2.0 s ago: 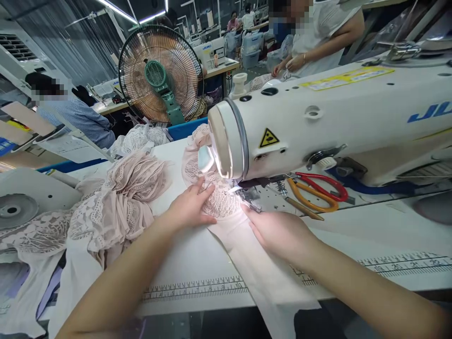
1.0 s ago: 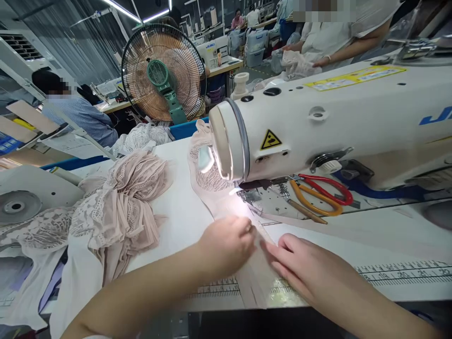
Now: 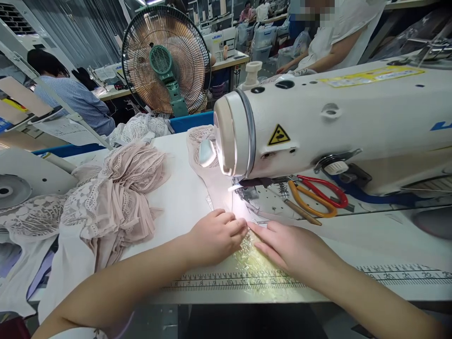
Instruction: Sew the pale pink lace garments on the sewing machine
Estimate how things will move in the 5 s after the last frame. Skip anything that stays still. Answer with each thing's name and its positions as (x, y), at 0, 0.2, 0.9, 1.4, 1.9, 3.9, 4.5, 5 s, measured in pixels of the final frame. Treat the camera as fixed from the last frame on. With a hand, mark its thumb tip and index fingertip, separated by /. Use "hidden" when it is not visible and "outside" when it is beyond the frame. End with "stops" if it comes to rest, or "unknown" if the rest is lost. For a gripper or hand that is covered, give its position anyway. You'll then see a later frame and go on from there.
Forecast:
pale pink lace bra: (215, 179) (213, 174) (209, 162) (203, 158) (208, 167) stops
pale pink lace bra: (102, 200) (102, 200) (102, 200) (102, 200) (60, 247) (223, 285) (247, 323) (266, 325)
left hand: (242, 242)/(245, 233) (236, 228)/(238, 228) (229, 204)/(231, 201) (207, 196)/(213, 190) (63, 206)/(61, 218) unknown
right hand: (258, 241)/(249, 225) (253, 233)/(246, 218) (241, 221)/(242, 202) (248, 232)/(245, 216) (249, 235)/(244, 223) outside (278, 296)/(275, 307) (272, 312)/(302, 324)

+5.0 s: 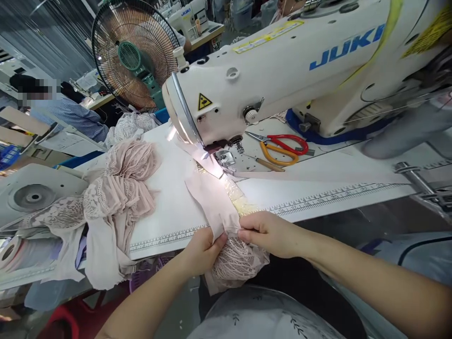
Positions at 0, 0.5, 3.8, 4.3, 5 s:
pale pink lace bra: (230, 240) (244, 260) (233, 222) (225, 211) (211, 203)
left hand: (231, 236)/(239, 240) (235, 248)/(242, 242) (220, 193)/(218, 189) (224, 196)/(217, 192) (226, 186)/(217, 178)
right hand: (239, 235)/(259, 238) (260, 239)/(275, 250) unknown

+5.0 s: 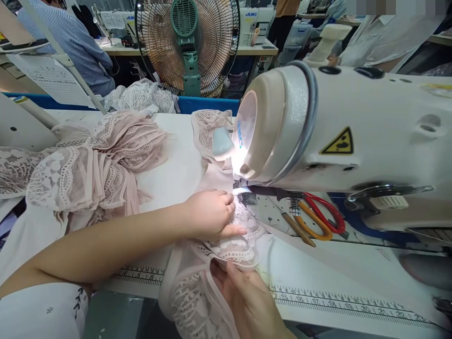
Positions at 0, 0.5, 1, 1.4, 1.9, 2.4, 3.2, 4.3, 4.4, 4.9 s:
pale pink lace bra: (219, 250) (210, 243) (200, 239) (198, 241) (200, 237) (197, 230) (197, 223) (209, 231) (212, 230) (214, 234)
left hand: (245, 234)/(230, 210) (243, 229)/(226, 205) (232, 230)/(233, 197) (218, 242)/(236, 230) (227, 236)/(234, 238) (227, 219)/(227, 225) (222, 199)/(230, 204) (227, 192)/(217, 195) (219, 197)/(216, 198) (212, 211)/(224, 202)
right hand: (229, 259)/(214, 237) (215, 253)/(203, 230) (193, 260)/(186, 225) (260, 250)/(249, 231) (250, 255)/(244, 241) (234, 238)/(237, 221) (230, 234)/(235, 215) (227, 262)/(221, 253) (234, 249)/(237, 272) (244, 245)/(238, 222)

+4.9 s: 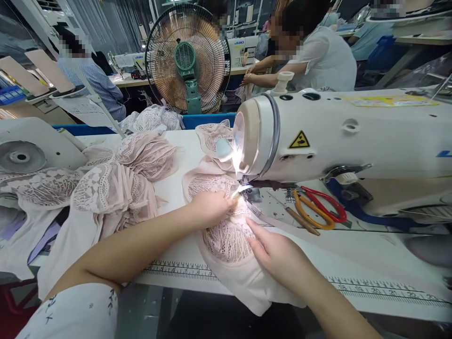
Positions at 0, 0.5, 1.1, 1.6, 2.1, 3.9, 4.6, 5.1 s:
pale pink lace bra: (226, 231) (228, 232) (226, 234) (229, 234) (230, 232) (228, 202) (226, 195) (227, 190)
left hand: (222, 210)/(232, 202) (240, 203)/(235, 205) (239, 231)/(234, 210) (245, 227)/(237, 205) (247, 220)/(237, 202) (215, 203)/(223, 180) (238, 238)/(241, 218) (239, 240)/(247, 227)
right hand: (254, 237)/(247, 219) (253, 231)/(243, 220) (252, 235)/(244, 219) (253, 226)/(245, 213) (255, 224)/(247, 212) (255, 231)/(247, 206) (273, 255)/(247, 238) unknown

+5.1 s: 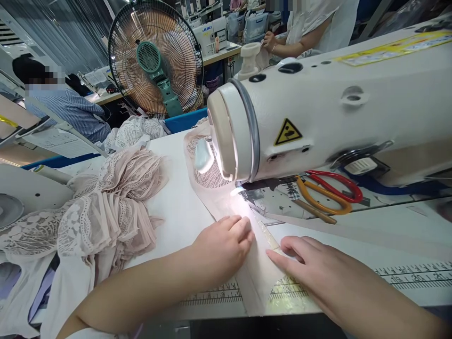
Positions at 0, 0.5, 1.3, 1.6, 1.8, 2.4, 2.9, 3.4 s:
pale pink lace bra: (222, 196) (219, 189) (213, 175) (211, 170) (210, 168) (209, 166) (203, 177) (204, 180)
pale pink lace bra: (92, 224) (92, 224) (92, 224) (92, 224) (92, 224) (92, 224) (92, 224) (80, 260)
left hand: (246, 252)/(253, 233) (262, 281)/(254, 252) (242, 235)/(244, 225) (235, 224)/(242, 213) (233, 218)/(239, 207) (232, 209)/(233, 197) (185, 194)/(191, 190) (23, 252)/(38, 254)

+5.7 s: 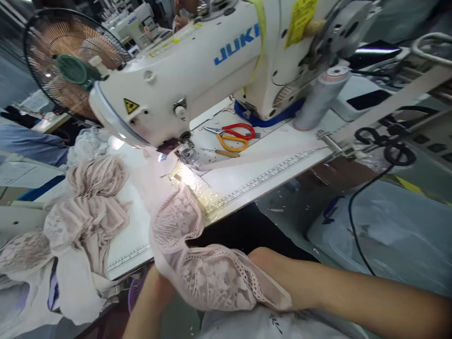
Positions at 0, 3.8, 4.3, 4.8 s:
pale pink lace bra: (187, 252) (221, 217) (207, 209) (198, 210)
left hand: (161, 268)/(178, 241) (181, 175)/(178, 163) (180, 185)/(184, 187) (189, 186)/(186, 191)

